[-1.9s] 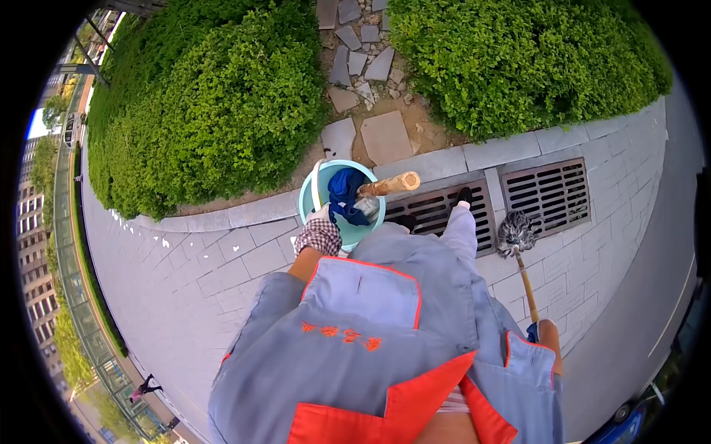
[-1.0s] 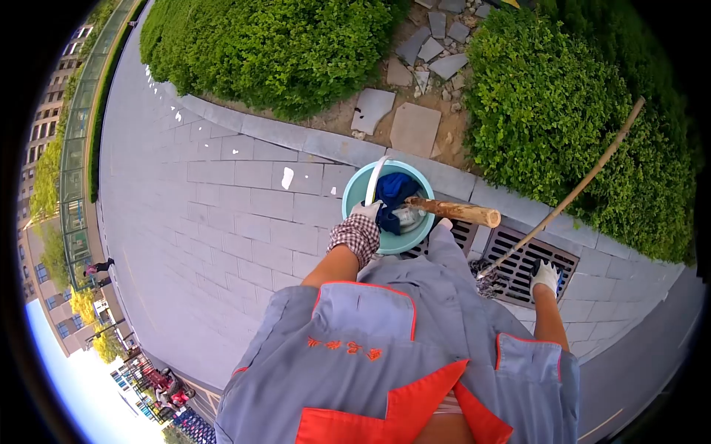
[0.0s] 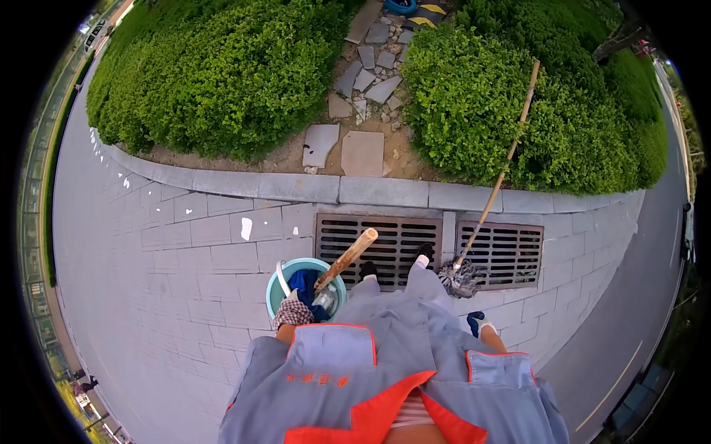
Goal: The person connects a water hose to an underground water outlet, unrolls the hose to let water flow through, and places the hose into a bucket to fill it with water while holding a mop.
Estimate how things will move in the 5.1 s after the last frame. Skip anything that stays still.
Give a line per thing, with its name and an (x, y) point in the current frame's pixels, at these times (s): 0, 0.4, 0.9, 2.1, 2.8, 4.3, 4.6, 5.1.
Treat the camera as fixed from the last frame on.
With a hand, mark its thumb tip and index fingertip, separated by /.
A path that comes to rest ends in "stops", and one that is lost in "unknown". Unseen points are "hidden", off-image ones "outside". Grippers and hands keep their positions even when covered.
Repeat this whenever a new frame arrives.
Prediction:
light teal plastic bucket: (306, 292) (326, 274) (400, 208) (412, 201) (414, 207) (516, 212) (551, 220) (544, 247)
mop with long bamboo handle: (507, 166) (507, 166) (507, 166) (526, 143) (601, 273) (589, 150) stops
short thick wooden stick: (347, 259) (360, 237) (411, 205) (442, 205) (443, 193) (542, 176) (595, 191) (619, 252)
bright blue cloth: (304, 285) (325, 264) (396, 188) (409, 184) (420, 193) (516, 200) (545, 213) (494, 230)
dark blue cloth: (317, 312) (335, 291) (411, 219) (412, 216) (415, 223) (507, 229) (511, 239) (519, 257)
small clear plastic bottle: (325, 299) (349, 274) hidden hidden (434, 214) (528, 213) (534, 225) (545, 250)
left hand: (299, 287)/(301, 290) (313, 275)/(317, 282) (375, 222)/(382, 224) (398, 211)/(400, 217) (395, 201)/(397, 210) (508, 212)/(506, 219) (564, 222)/(558, 221) (572, 269)/(551, 259)
right hand: (465, 323)/(467, 321) (503, 271)/(503, 273) (517, 181)/(518, 185) (514, 147)/(514, 156) (607, 260)/(599, 266) (576, 202)/(579, 188) (512, 227)/(501, 208) (503, 214)/(497, 202)

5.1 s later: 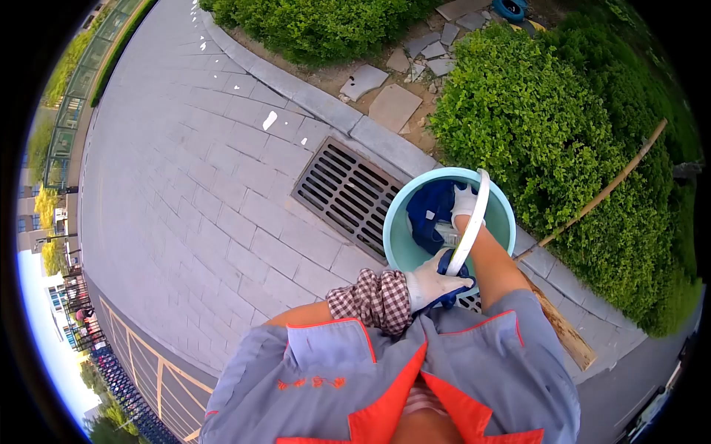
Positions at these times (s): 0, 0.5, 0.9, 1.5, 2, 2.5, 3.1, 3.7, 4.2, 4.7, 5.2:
light teal plastic bucket: (448, 230) (389, 230) (356, 226) (400, 213) (491, 225) (481, 217) (431, 219) (449, 223) (442, 219) (454, 205) (423, 201)
short thick wooden stick: (555, 322) (475, 182) (403, 165) (448, 173) (556, 284) (523, 215) (463, 192) (584, 188) (578, 117) (508, 108) (508, 108)
bright blue cloth: (433, 206) (493, 229) (523, 257) (477, 219) stops
dark blue cloth: (428, 236) (391, 230) (352, 230) (400, 209) (463, 206) (510, 268) (536, 215) (475, 206) stops
small clear plastic bottle: (447, 233) (408, 237) (372, 230) (415, 220) (446, 224) (480, 228) (431, 229) (463, 229) (447, 226) (452, 214) (424, 225)
white hose with metal connector: hidden (417, 239) (385, 239) (431, 226) (471, 204) (485, 206) (434, 212) (460, 220) (449, 211) (455, 189) (433, 184)
left hand: (469, 283)/(455, 257) (391, 214)/(396, 217) (343, 210)/(346, 212) (383, 208)/(385, 207) (489, 271)/(485, 255) (473, 217)/(474, 220) (425, 217)/(424, 218) (431, 216)/(432, 220) (439, 212)/(437, 219) (444, 244)/(443, 245) (421, 225)/(416, 227)
right hand: (452, 196)/(454, 182) (489, 264)/(503, 247) (535, 275)/(541, 267) (509, 248)/(520, 233) (465, 214)/(463, 202) (535, 280)/(530, 274) (557, 213)/(575, 195) (692, 181)/(687, 163) (598, 128)/(607, 105) (441, 227)/(436, 210) (440, 227)/(438, 219)

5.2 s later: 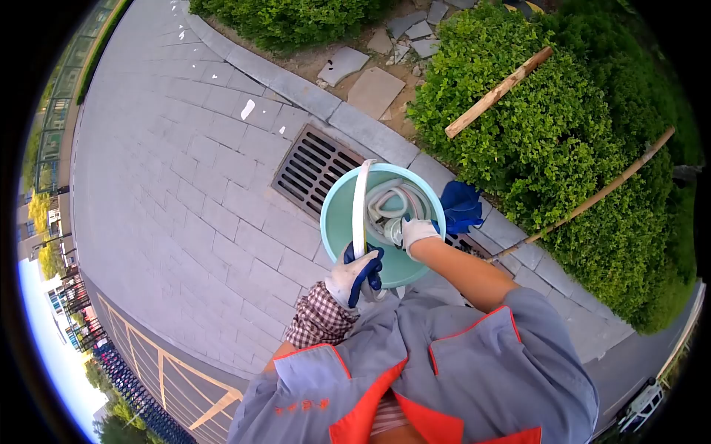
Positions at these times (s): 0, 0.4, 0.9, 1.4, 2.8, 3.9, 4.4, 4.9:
light teal plastic bucket: (382, 225) (365, 222) (353, 212) (368, 202) (350, 212) (287, 299) (282, 282) (293, 294)
small clear plastic bottle: (397, 230) (448, 196) (438, 179) stops
white hose with metal connector: (394, 205) (375, 204) (363, 189) (370, 176) (358, 214) (306, 246) (288, 256) (266, 289)
left hand: (378, 254)/(375, 253) (359, 222)/(359, 227) (343, 220)/(345, 223) (356, 211)/(358, 213) (332, 230)/(329, 229) (271, 311)/(277, 308) (266, 288)/(265, 297) (266, 322)/(286, 288)
right hand: (411, 238)/(410, 228) (448, 210)/(468, 197) (436, 182)/(448, 173) (432, 172)/(443, 171) (390, 214)/(372, 202) (322, 292)/(330, 306) (312, 291)/(302, 277) (280, 337)/(284, 306)

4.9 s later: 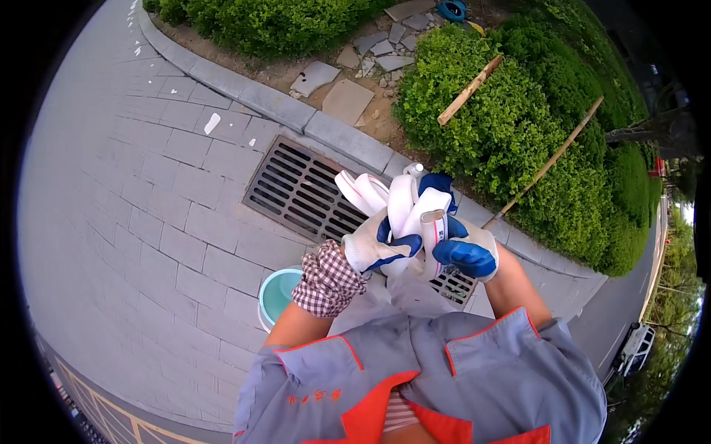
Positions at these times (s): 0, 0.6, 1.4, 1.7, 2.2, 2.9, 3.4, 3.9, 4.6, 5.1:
white hose with metal connector: (402, 211) (536, 231) (543, 326) (531, 314) (554, 309) (550, 319) (581, 327) (554, 296) (516, 326) (524, 348)
left hand: (417, 245)/(421, 207) (536, 229)/(532, 208) (556, 310)/(560, 299) (552, 314)/(556, 304) (545, 295)/(546, 289) (546, 290)/(550, 266) (614, 289)/(618, 280) (548, 310)/(555, 288) (517, 250)/(521, 227) unknown
right hand: (443, 252)/(419, 230) (512, 297)/(502, 288) (561, 317)/(557, 306) (534, 318)/(525, 315) (567, 337)/(560, 332) (596, 342)/(592, 352) (556, 311)/(565, 281) (555, 291)/(556, 279) (519, 344)/(521, 333) (471, 307)/(473, 301)

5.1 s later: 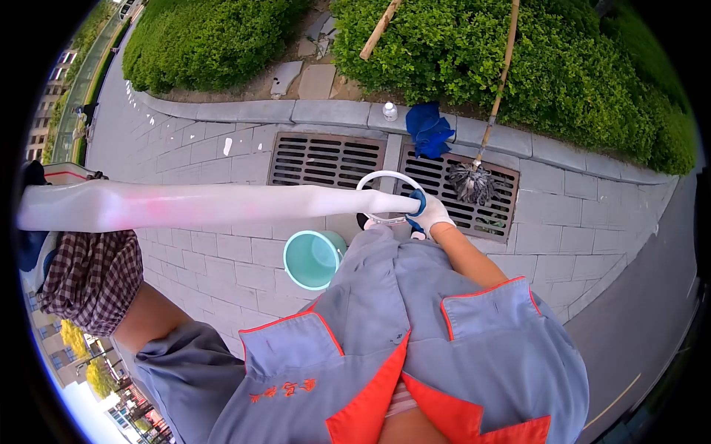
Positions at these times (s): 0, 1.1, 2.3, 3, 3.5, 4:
white hose with metal connector: (278, 201) (215, 41) outside outside outside outside
right hand: (408, 212)/(414, 205) (469, 67)/(473, 60) outside outside outside outside

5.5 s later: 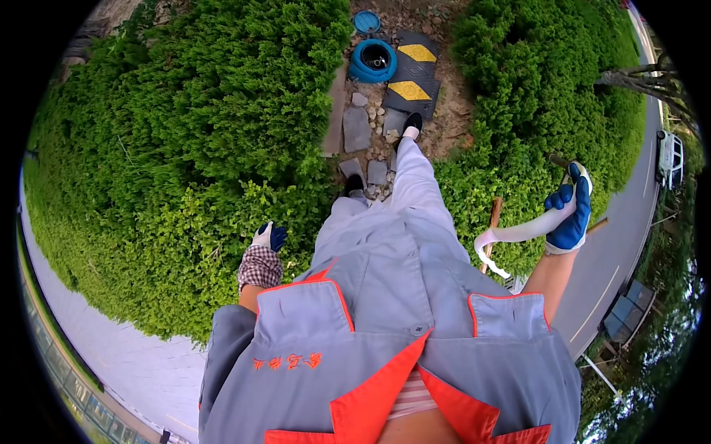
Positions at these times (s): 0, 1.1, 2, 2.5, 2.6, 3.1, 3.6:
left hand: (270, 221)/(276, 222) (272, 215)/(279, 216) (275, 205)/(281, 207) (274, 213)/(282, 216) (275, 207)/(283, 210) (274, 207)/(283, 211) (273, 195)/(283, 197)
right hand: (585, 182)/(575, 164) (582, 178)/(572, 159) (578, 173)/(571, 158) (576, 173)/(566, 157) (577, 176)/(568, 160) (577, 178)/(567, 163) (574, 172)/(563, 156)

